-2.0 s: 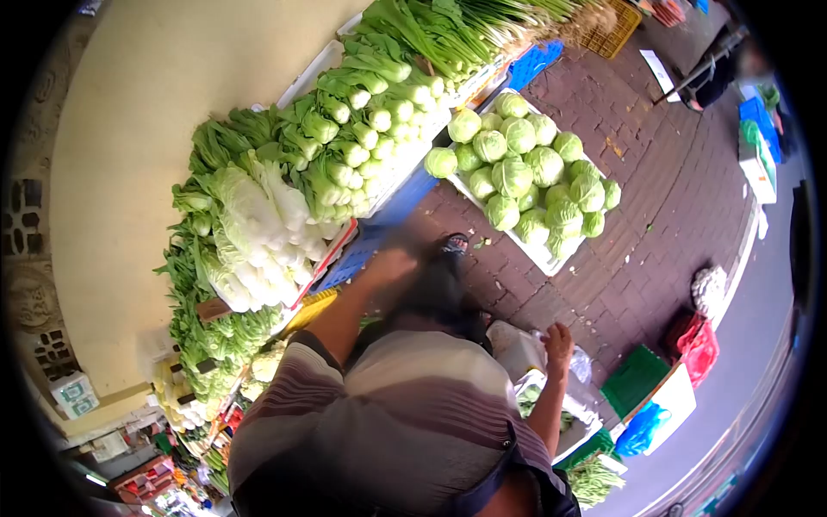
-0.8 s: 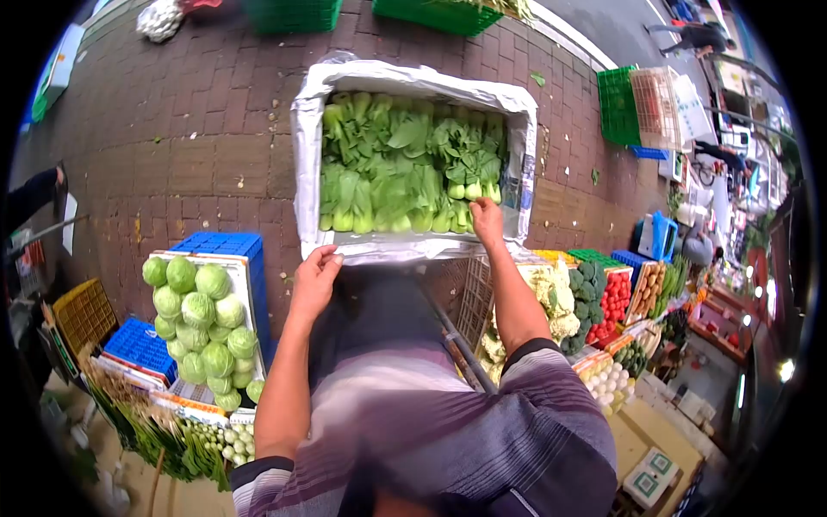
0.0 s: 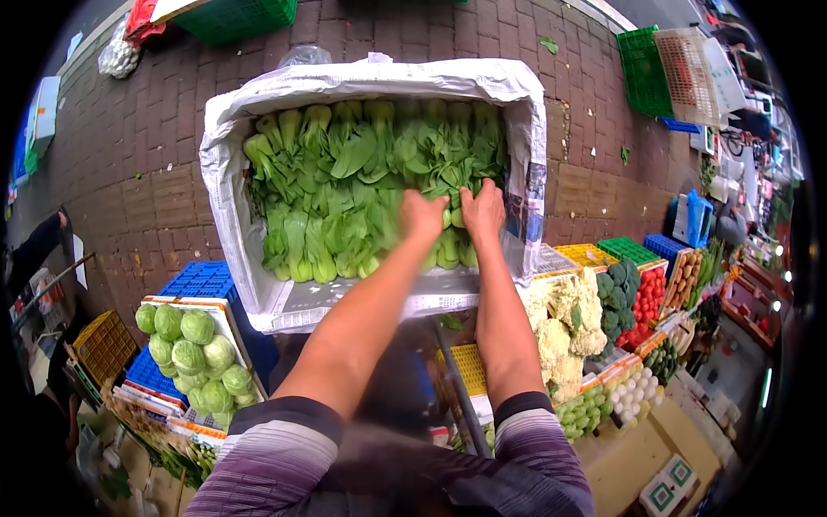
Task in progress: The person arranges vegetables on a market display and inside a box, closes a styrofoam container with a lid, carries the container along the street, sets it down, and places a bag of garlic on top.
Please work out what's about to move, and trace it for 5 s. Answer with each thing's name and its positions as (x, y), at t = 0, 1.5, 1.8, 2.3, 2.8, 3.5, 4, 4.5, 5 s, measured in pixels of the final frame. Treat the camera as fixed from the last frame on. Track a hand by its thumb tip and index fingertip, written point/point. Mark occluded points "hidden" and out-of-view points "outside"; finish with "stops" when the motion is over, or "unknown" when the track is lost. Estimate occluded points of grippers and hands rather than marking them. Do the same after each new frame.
bunch of bok choy: (452, 181) (227, 495) outside outside outside outside outside outside outside
small bok choy leaf scrap: hidden hidden hidden hidden hidden hidden (277, 494) (290, 501) (266, 472)
left hand: (444, 198)/(418, 195) (243, 506)/(242, 506) outside (331, 507)/(335, 499) outside (302, 507)/(300, 508) stops
right hand: (468, 189)/(485, 184) (221, 499)/(210, 497) outside (306, 514)/(300, 511) (272, 494)/(270, 492) (299, 513)/(294, 513) (280, 496)/(281, 492) (293, 505)/(293, 499) (267, 477)/(266, 466)

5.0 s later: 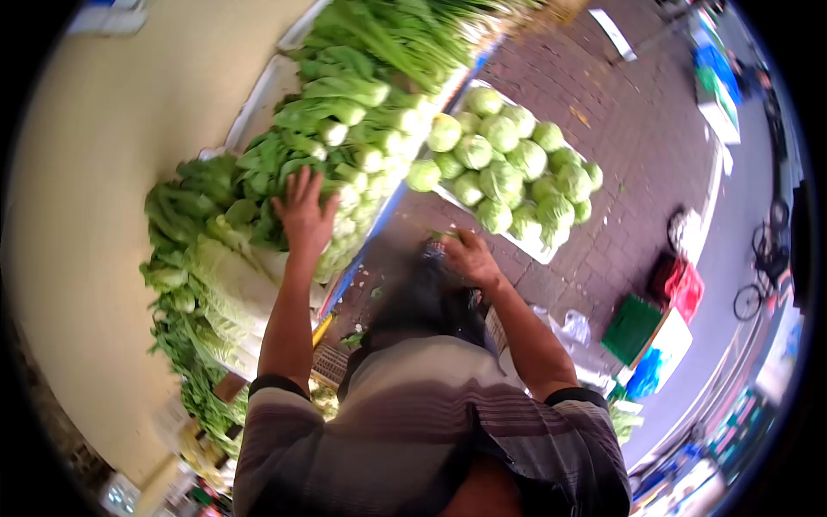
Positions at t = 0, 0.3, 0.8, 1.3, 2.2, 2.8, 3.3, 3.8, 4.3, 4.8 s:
bunch of bok choy: (300, 174) (471, 272) (566, 356) (566, 356) hidden hidden hidden hidden hidden hidden
small bok choy leaf scrap: (443, 234) (537, 305) (550, 347) (562, 344) (593, 465) hidden hidden hidden hidden hidden
newspaper sheet with red photo: hidden (575, 355) (575, 355) (575, 355) (575, 355) (575, 355) (575, 355) (575, 355) (586, 359) (555, 400)
left hand: (335, 197)/(320, 174) (332, 217)/(317, 200) (406, 324)/(398, 315) (436, 310)/(432, 304) (572, 220)/(563, 212) (655, 262)/(649, 256) (641, 361)/(638, 356) (606, 370)/(600, 370) (608, 388)/(605, 384) (580, 418)/(573, 414)
right hand: (448, 246)/(448, 237) (549, 304)/(541, 303) (560, 345)/(552, 352) (559, 355)/(567, 346) (584, 459)/(574, 458) (579, 390)/(572, 387) (539, 359)/(535, 356) (556, 345)/(544, 340) (566, 352)/(563, 345) (539, 413)/(537, 408)

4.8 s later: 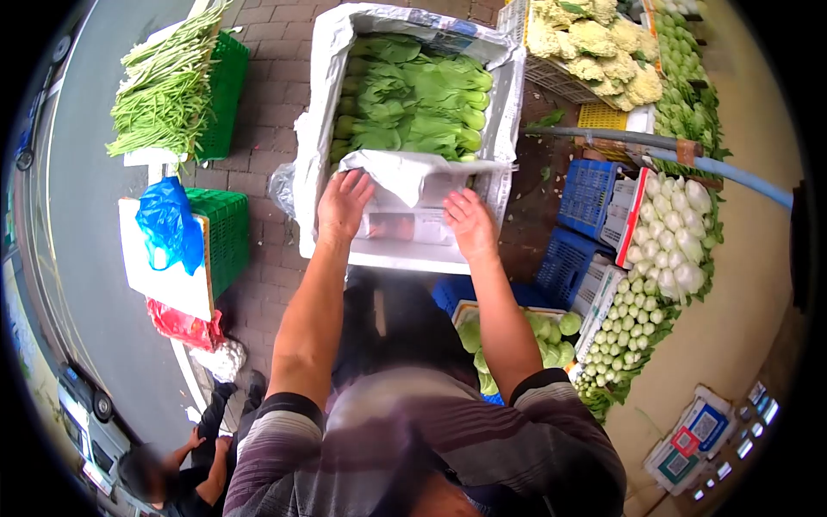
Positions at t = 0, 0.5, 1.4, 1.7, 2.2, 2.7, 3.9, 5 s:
newspaper sheet with red photo: (413, 194) (422, 164) (407, 160) (405, 215) (405, 215) (405, 215) (405, 215) hidden
newspaper sheet with blue photo: (433, 26) (433, 26) (426, 5) (417, 92) (423, 83) (413, 85) hidden hidden
newspaper sheet with black print: (317, 129) (317, 129) (317, 129) (317, 129) (317, 129) (319, 128) (426, 114) (413, 121)
left hand: (331, 174)/(346, 171) (381, 153)/(368, 145) (398, 152)/(370, 131) (370, 163)/(365, 149) (354, 148)/(347, 153) (285, 183)/(291, 196) (390, 193)/(388, 168) (403, 214)/(404, 193)
right hand: (477, 200)/(464, 192) (526, 163)/(519, 160) (478, 45)/(487, 39) (465, 148)/(460, 146) (384, 111)/(392, 85) (449, 129)/(463, 107) (461, 202)/(488, 189) (443, 138)/(465, 120)

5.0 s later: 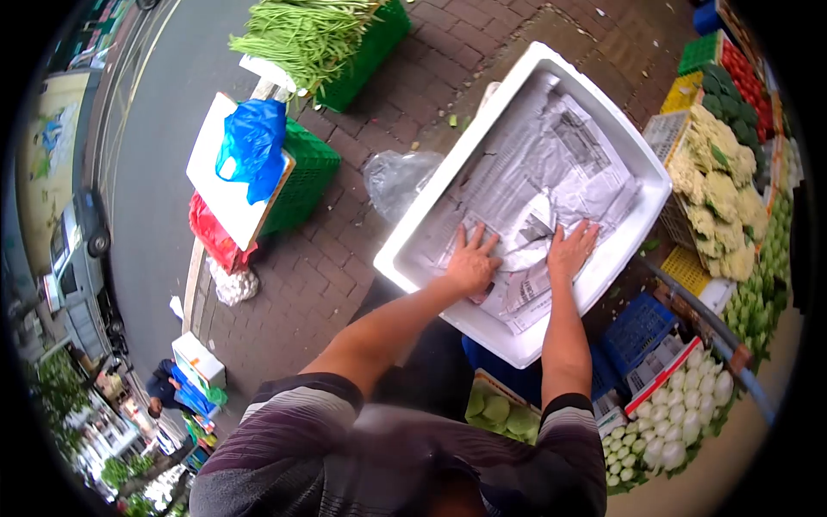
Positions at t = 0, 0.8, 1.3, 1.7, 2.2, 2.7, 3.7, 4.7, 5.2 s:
newspaper sheet with black print: (543, 194) (575, 191) (575, 191) (575, 191) hidden hidden hidden hidden hidden
clear plastic bag: (398, 182) (398, 182) (397, 186) (329, 305) (244, 349) (293, 404) (282, 448) outside (339, 487)
left hand: (489, 280)/(500, 260) (324, 328)/(323, 327) (331, 327)/(327, 324) (302, 345)/(310, 341) (246, 383)/(248, 380) (285, 434)/(287, 433) (264, 471)/(267, 471) outside (282, 486)/(283, 483)
right hand: (561, 227)/(588, 222) (336, 162)/(342, 154) (408, 179)/(413, 170) (300, 347)/(306, 345) (228, 376)/(232, 371) (214, 368)/(216, 360) (218, 418)/(218, 414) (233, 460)/(233, 458) (219, 452)/(219, 450)

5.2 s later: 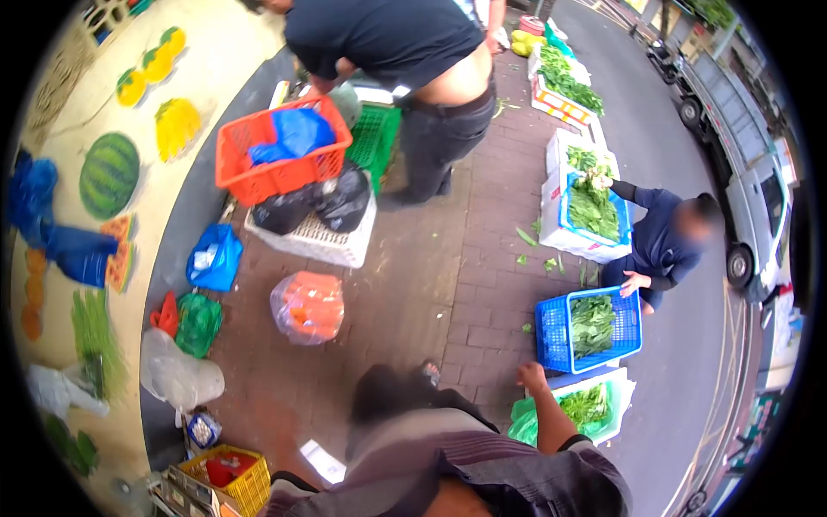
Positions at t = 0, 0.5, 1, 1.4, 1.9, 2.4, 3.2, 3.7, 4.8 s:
left hand: (291, 409)/(297, 412) (413, 263)/(406, 262) (497, 199)/(488, 201) (511, 202)/(509, 207) (512, 185)/(511, 191) (510, 178)/(508, 183) (472, 149)/(467, 154) (479, 146)/(472, 150) (505, 79)/(504, 85)
right hand: (518, 367)/(517, 369) (553, 267)/(552, 271) (581, 186)/(579, 191) (543, 85)/(537, 73) (501, 37)/(495, 21) (506, 38)/(498, 24) (509, 34)/(500, 21) (512, 44)/(503, 35) (536, 53)/(537, 56)

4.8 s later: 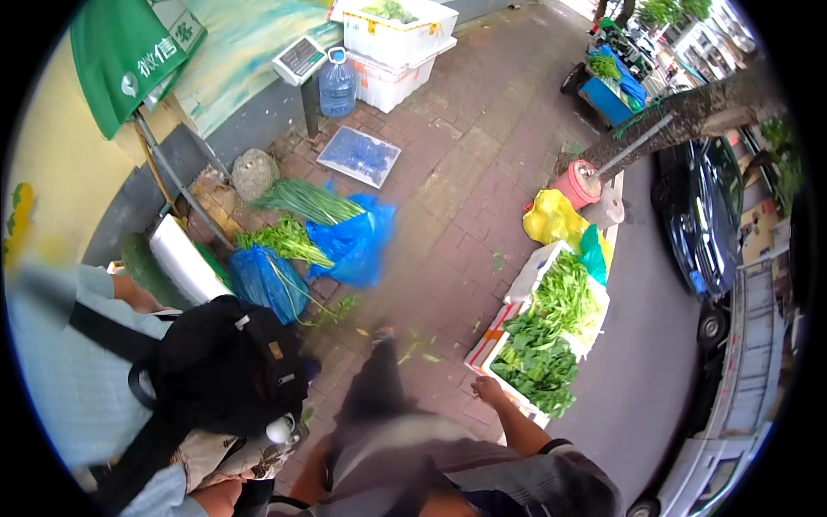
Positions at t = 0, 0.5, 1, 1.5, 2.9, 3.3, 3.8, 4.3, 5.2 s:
white foam box of bagged vegetables: (394, 26) (394, 26) (394, 26) (394, 26) (410, 29) (424, 35) (421, 37) (419, 36) (417, 31)
left hand: (339, 438)/(340, 434) (360, 321)/(367, 327) (416, 161)/(412, 169) (407, 35)/(396, 43) (385, 28)/(378, 33) (397, 35)/(391, 39) stops
right hand: (471, 385)/(474, 383) (502, 255)/(499, 258) (522, 141)/(520, 144) (518, 113)/(520, 116) (443, 9)/(445, 10) (455, 18)/(458, 19) (455, 21)/(456, 23) outside outside

